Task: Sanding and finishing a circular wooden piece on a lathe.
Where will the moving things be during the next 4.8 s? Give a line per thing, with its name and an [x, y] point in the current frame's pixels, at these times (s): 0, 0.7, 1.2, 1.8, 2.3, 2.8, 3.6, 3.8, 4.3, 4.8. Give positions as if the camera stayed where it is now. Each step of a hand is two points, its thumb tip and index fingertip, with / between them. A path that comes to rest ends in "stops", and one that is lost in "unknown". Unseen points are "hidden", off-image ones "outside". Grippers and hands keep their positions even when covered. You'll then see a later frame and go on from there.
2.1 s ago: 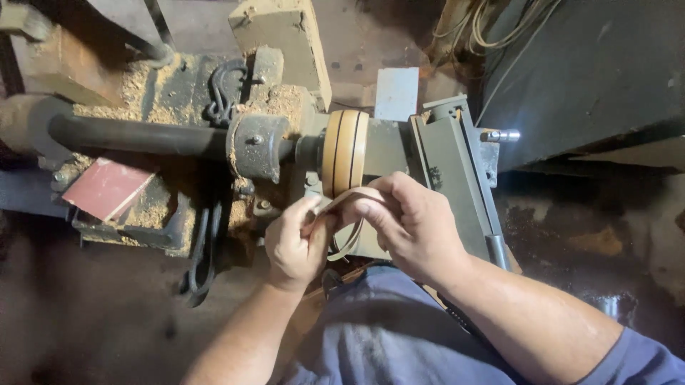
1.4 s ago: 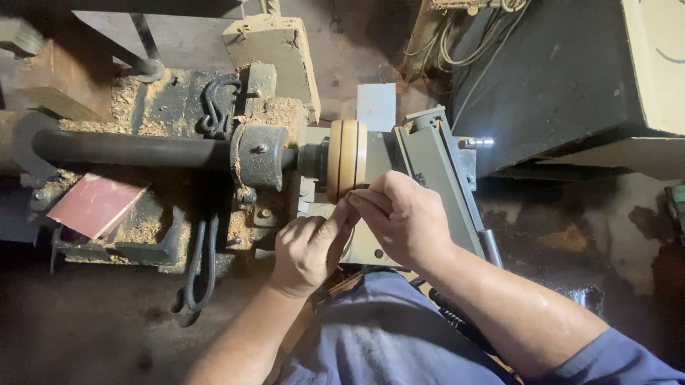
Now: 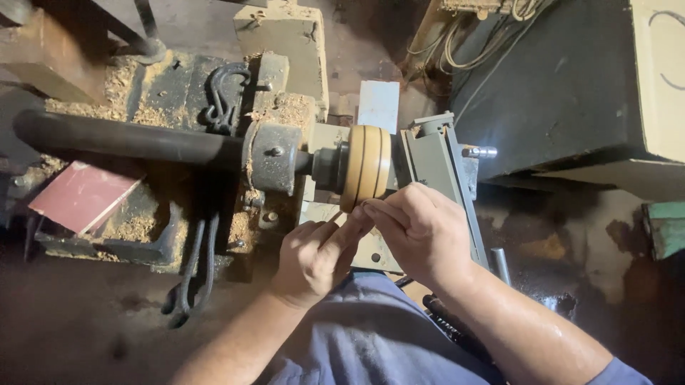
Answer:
folded brown sandpaper strip: [362, 205] [345, 210] [348, 209] [365, 205] [357, 210] [348, 214] hidden hidden hidden hidden
left hand: [354, 229]/[366, 205] [343, 230]/[355, 207] [344, 225]/[362, 203] [347, 225]/[365, 210] [354, 226]/[368, 206] [339, 230]/[354, 208] [326, 228]/[319, 206] [323, 229]/[316, 206] [328, 231]/[325, 207] [325, 230]/[331, 211]
right hand: [372, 203]/[387, 213] [363, 201]/[382, 215] [374, 200]/[390, 211] [378, 205]/[392, 209] [374, 204]/[392, 210] [368, 200]/[393, 223] [339, 191]/[368, 217] [346, 192]/[371, 212] [351, 189]/[375, 210] [361, 194]/[381, 216]

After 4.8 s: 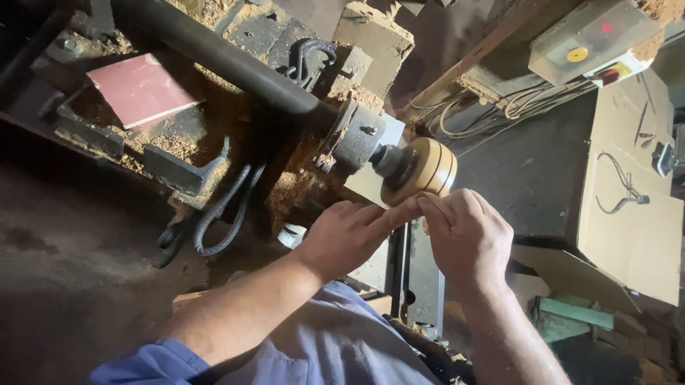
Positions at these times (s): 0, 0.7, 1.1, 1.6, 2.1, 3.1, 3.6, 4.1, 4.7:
folded brown sandpaper strip: hidden hidden [420, 217] [415, 222] [407, 220] [438, 255] [423, 242] [421, 245] [419, 251]
left hand: [382, 217]/[418, 199] [393, 217]/[434, 204] [399, 216]/[420, 195] [391, 222]/[427, 210] [389, 222]/[426, 204] [415, 268]/[423, 253] [421, 257]/[422, 248] [425, 263]/[425, 248] [436, 264]/[426, 245]
right hand: [428, 197]/[441, 220] [434, 202]/[448, 227] [439, 207]/[449, 226] [437, 204]/[452, 227] [435, 196]/[445, 220] [453, 242]/[444, 252] [432, 232]/[418, 227] [428, 231]/[421, 230] [424, 230]/[417, 225]

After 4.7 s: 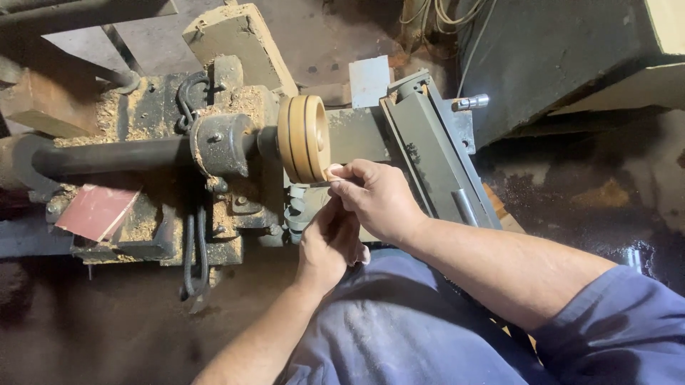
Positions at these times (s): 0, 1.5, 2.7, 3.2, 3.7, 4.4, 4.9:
folded brown sandpaper strip: [342, 205] [346, 209] [360, 223] [348, 212] [349, 208] stops
left hand: [356, 211]/[352, 194] [339, 200]/[345, 183] [352, 228]/[350, 204] [366, 238]/[364, 249] [369, 228]/[365, 249] [368, 221]/[369, 233] [368, 223]/[373, 209]
right hand: [334, 184]/[332, 181] [334, 189]/[328, 182] [346, 157]/[344, 158] [331, 141]/[332, 141] [323, 127]/[314, 127] [320, 125]/[310, 120] [307, 135]/[301, 130]

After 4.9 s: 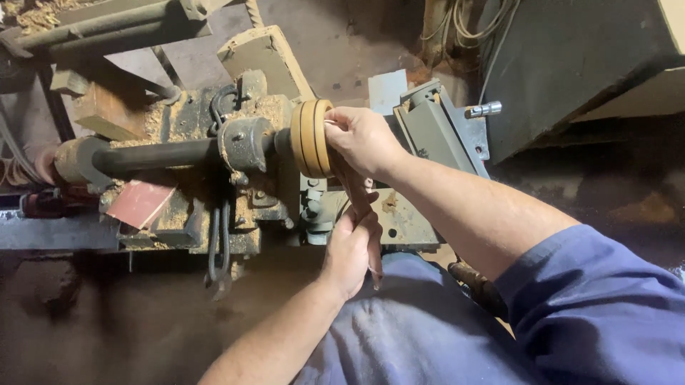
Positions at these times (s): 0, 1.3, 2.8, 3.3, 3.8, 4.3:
folded brown sandpaper strip: [356, 197] [365, 195] [372, 199] [365, 198] stops
left hand: [372, 213]/[378, 202] [386, 224]/[392, 219] [390, 221]/[399, 211] [385, 223]/[393, 209] [384, 220]/[392, 206] [379, 218]/[388, 206]
right hand: [317, 132]/[312, 129] [335, 139]/[338, 142] [338, 139]/[337, 143] [335, 136]/[328, 132] [336, 134]/[322, 128] [324, 130]/[320, 130]

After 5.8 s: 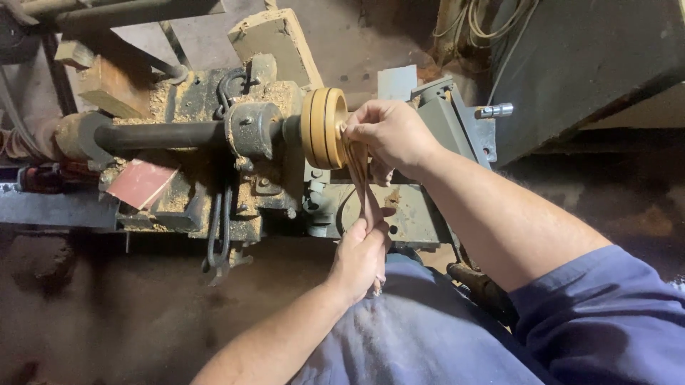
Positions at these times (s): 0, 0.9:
left hand: [383, 231]/[394, 235] [381, 223]/[397, 210]

